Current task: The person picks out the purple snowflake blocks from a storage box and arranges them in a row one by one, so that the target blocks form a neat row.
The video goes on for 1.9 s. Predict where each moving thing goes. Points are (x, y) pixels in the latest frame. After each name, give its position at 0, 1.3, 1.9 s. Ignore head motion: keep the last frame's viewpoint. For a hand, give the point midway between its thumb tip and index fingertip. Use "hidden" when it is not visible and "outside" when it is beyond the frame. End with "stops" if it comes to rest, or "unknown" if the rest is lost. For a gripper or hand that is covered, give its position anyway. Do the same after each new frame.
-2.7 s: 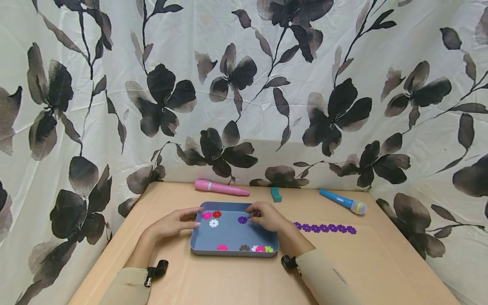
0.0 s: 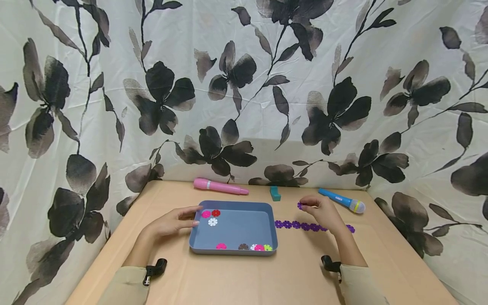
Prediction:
purple snowflake block: (300, 206) (349, 219) (358, 228)
right hand: (300, 206) (351, 221) (361, 229)

